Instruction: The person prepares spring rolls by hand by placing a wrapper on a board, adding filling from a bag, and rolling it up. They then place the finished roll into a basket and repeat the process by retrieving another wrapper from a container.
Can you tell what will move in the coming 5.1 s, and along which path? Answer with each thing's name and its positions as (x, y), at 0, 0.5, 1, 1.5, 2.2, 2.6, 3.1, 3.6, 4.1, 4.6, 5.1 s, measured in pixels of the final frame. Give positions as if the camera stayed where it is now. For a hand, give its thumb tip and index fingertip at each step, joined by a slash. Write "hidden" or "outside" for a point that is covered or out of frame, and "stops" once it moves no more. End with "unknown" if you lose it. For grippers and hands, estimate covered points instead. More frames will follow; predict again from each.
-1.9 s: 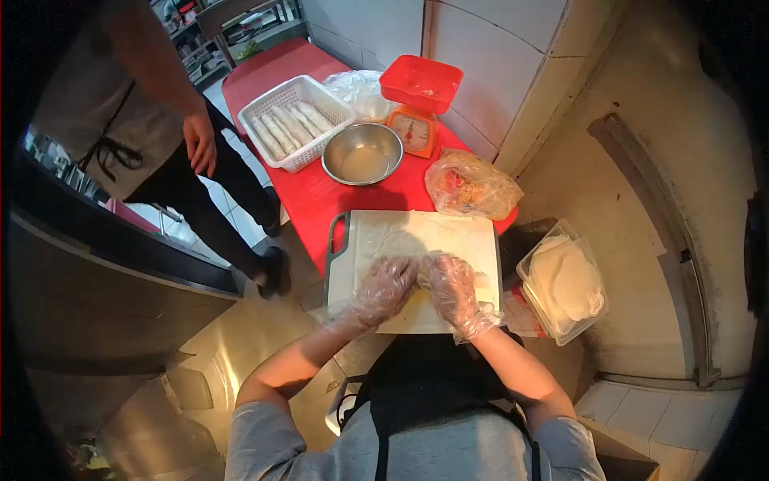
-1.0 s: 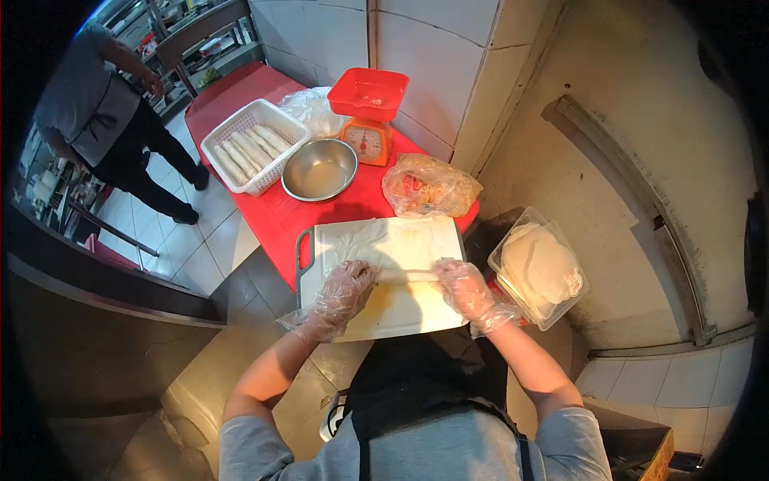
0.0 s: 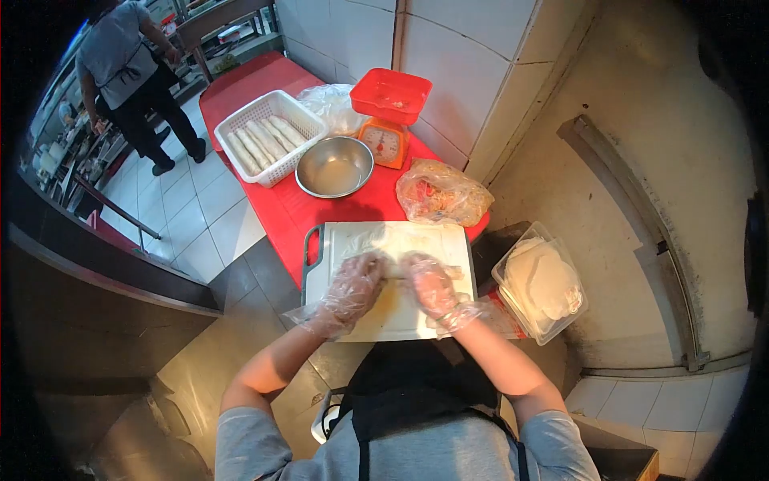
spring roll: (399, 272) (407, 272) (399, 285) (398, 285) (397, 285) (398, 276) (398, 271) (397, 260) (396, 256) (402, 244) (402, 232)
left hand: (380, 283)/(384, 265) (391, 282)/(393, 266) (390, 294)/(393, 273) (376, 268)/(387, 248) (386, 307)/(388, 286) (394, 290)/(393, 274) (393, 286)/(393, 264) (390, 277)/(393, 254) (390, 268)/(394, 245) (396, 256)/(398, 237) (390, 247)/(395, 220)
right hand: (409, 276)/(406, 267) (427, 281)/(426, 263) (409, 289)/(400, 271) (424, 263)/(414, 247) (409, 304)/(404, 280) (410, 276)/(409, 267) (413, 275)/(408, 264) (408, 267)/(400, 256) (404, 257)/(399, 248) (408, 246)/(406, 240) (414, 243)/(408, 218)

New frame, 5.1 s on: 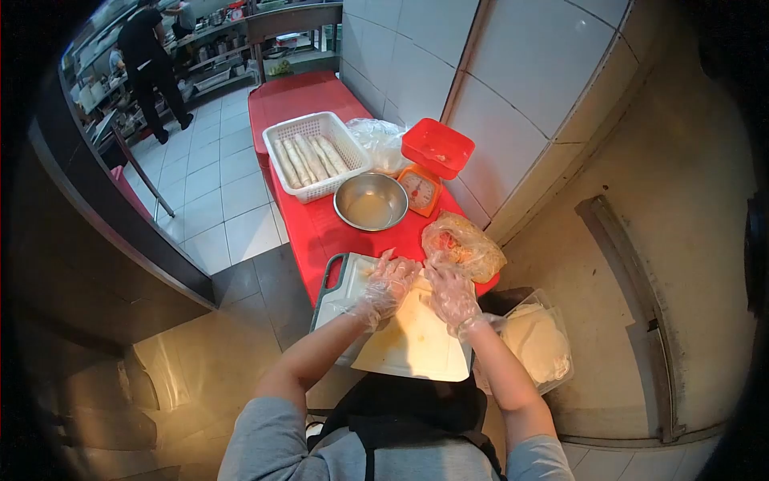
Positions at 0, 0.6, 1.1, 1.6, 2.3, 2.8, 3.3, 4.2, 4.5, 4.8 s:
spring roll: (421, 275) (417, 280) (411, 279) (406, 282) (451, 323) (466, 322) (467, 329) (473, 327) stops
left hand: (407, 287)/(417, 263) (369, 304)/(370, 279) (369, 306)/(373, 283) (407, 278)/(409, 260) (479, 329)/(482, 301) (481, 327)/(491, 301) (480, 331)/(494, 315) (486, 328)/(498, 309) (493, 338)/(507, 307) (481, 336)/(494, 297)
right hand: (430, 288)/(431, 264) (429, 319)/(434, 284) (389, 308)/(384, 278) (406, 296)/(412, 267) (477, 332)/(487, 316) (488, 337)/(492, 323) (497, 342)/(486, 313) (490, 331)/(495, 323) (487, 332)/(489, 320) (479, 341)/(488, 326)

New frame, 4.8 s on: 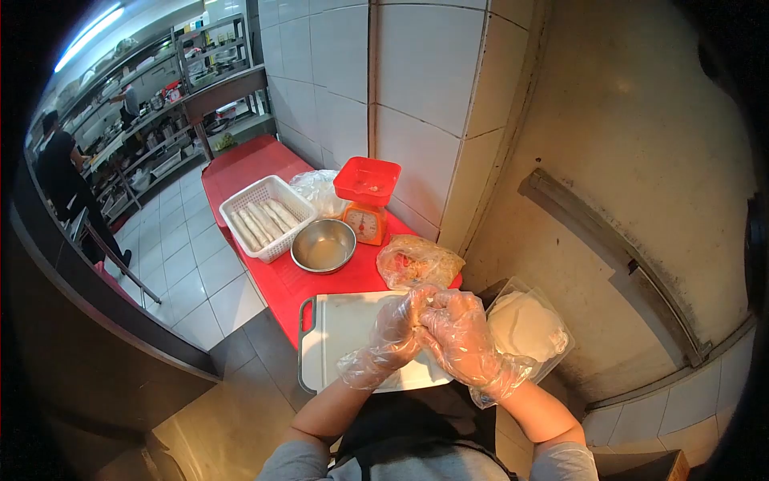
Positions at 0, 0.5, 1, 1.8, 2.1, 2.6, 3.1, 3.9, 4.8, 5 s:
spring roll: (423, 322) (425, 308) (423, 319) (421, 316) (420, 315) (438, 298) (412, 307) (410, 321) (412, 322) (410, 314)
left hand: (435, 331)/(431, 292) (432, 318)/(425, 276) (439, 321)/(434, 284) (443, 321)/(439, 286) (452, 301)/(447, 279) (424, 317)/(407, 274) (432, 306)/(436, 297) (436, 311)/(424, 276) (434, 312)/(425, 275) (432, 305)/(419, 263)
right hand: (424, 332)/(424, 317) (438, 329)/(433, 309) (427, 336)/(426, 328) (439, 327)/(429, 317) (440, 344)/(417, 350) (417, 300)/(426, 292) (444, 326)/(446, 315) (418, 322)/(423, 298) (428, 328)/(409, 305) (452, 318)/(445, 294)

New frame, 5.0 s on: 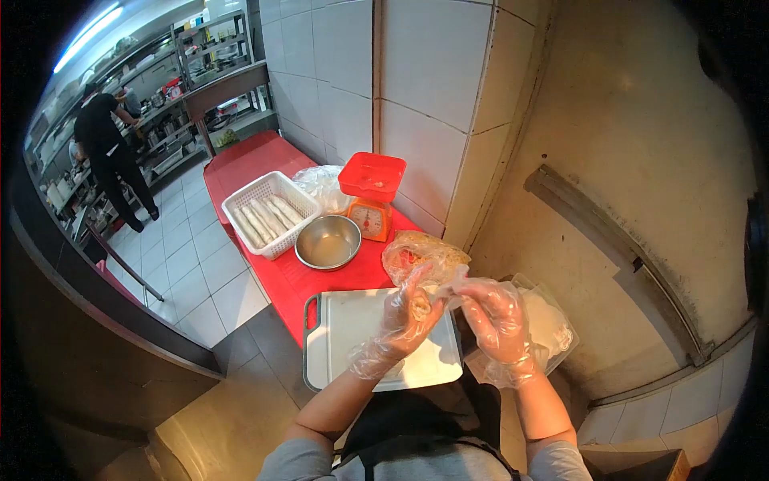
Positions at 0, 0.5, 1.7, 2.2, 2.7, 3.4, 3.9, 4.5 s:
spring roll: (418, 313) (419, 322) (421, 318) (456, 320) (473, 344) (473, 358) (475, 356) (474, 339)
left hand: (440, 303)/(427, 261) (441, 292)/(422, 260) (452, 320)/(440, 271) (435, 288)/(432, 261) (450, 322)/(461, 298) (460, 334)/(480, 320) (469, 330)/(476, 308) (454, 324)/(455, 304)
right hand: (461, 316)/(455, 292) (417, 347)/(424, 309) (440, 335)/(434, 304) (438, 316)/(438, 297) (458, 339)/(447, 337) (477, 355)/(446, 354) (477, 347)/(448, 348) (452, 335)/(448, 323)

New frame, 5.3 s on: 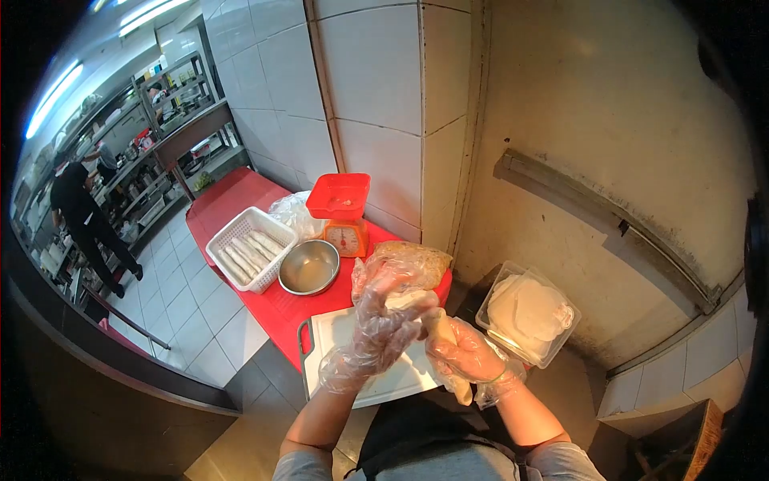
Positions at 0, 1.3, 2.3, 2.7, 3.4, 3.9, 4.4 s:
spring roll: (449, 351) (388, 334) (375, 335) (293, 299) (254, 251) hidden hidden
left hand: (423, 330)/(431, 308) (395, 336)/(398, 320) (383, 344)/(385, 334) (293, 292)/(305, 290) (256, 233)/(250, 235) (250, 234)/(246, 224) (350, 275)/(347, 259)
right hand: (432, 345)/(424, 344) (408, 333)/(399, 317) (430, 326)/(430, 304) (417, 333)/(422, 308) (422, 326)/(423, 304) (333, 240)/(328, 231) (417, 278)/(412, 268)

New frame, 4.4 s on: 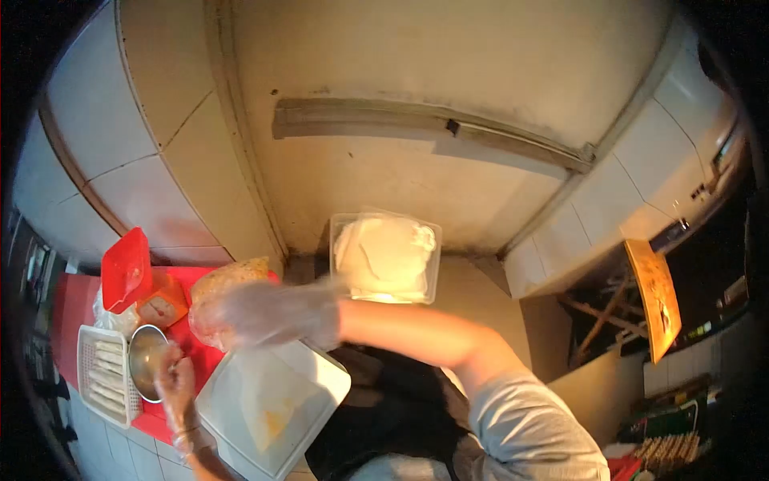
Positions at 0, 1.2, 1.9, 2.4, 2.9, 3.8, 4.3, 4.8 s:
clear plastic lid with wrapper scraps: (386, 256) (470, 286) (469, 295) (429, 261) (423, 254) (396, 263) (396, 244) (396, 244)
thin white wrapper sheet: hidden (376, 250) (370, 256) (358, 237) (363, 204) (382, 170) (306, 287) (262, 404)
left hand: (183, 359)/(170, 343) (380, 285)/(385, 264) (369, 257)/(365, 256) (343, 209)/(340, 209) (365, 168)/(351, 178) (390, 125)/(367, 162) (247, 271)/(266, 277) (200, 421)/(217, 400)
right hand: (231, 341)/(220, 331) (510, 311)/(507, 315) (511, 321)/(506, 322) (462, 281)/(462, 284) (459, 274)/(457, 278) (433, 282)/(434, 285) (356, 289)/(334, 261) (283, 377)/(279, 369)

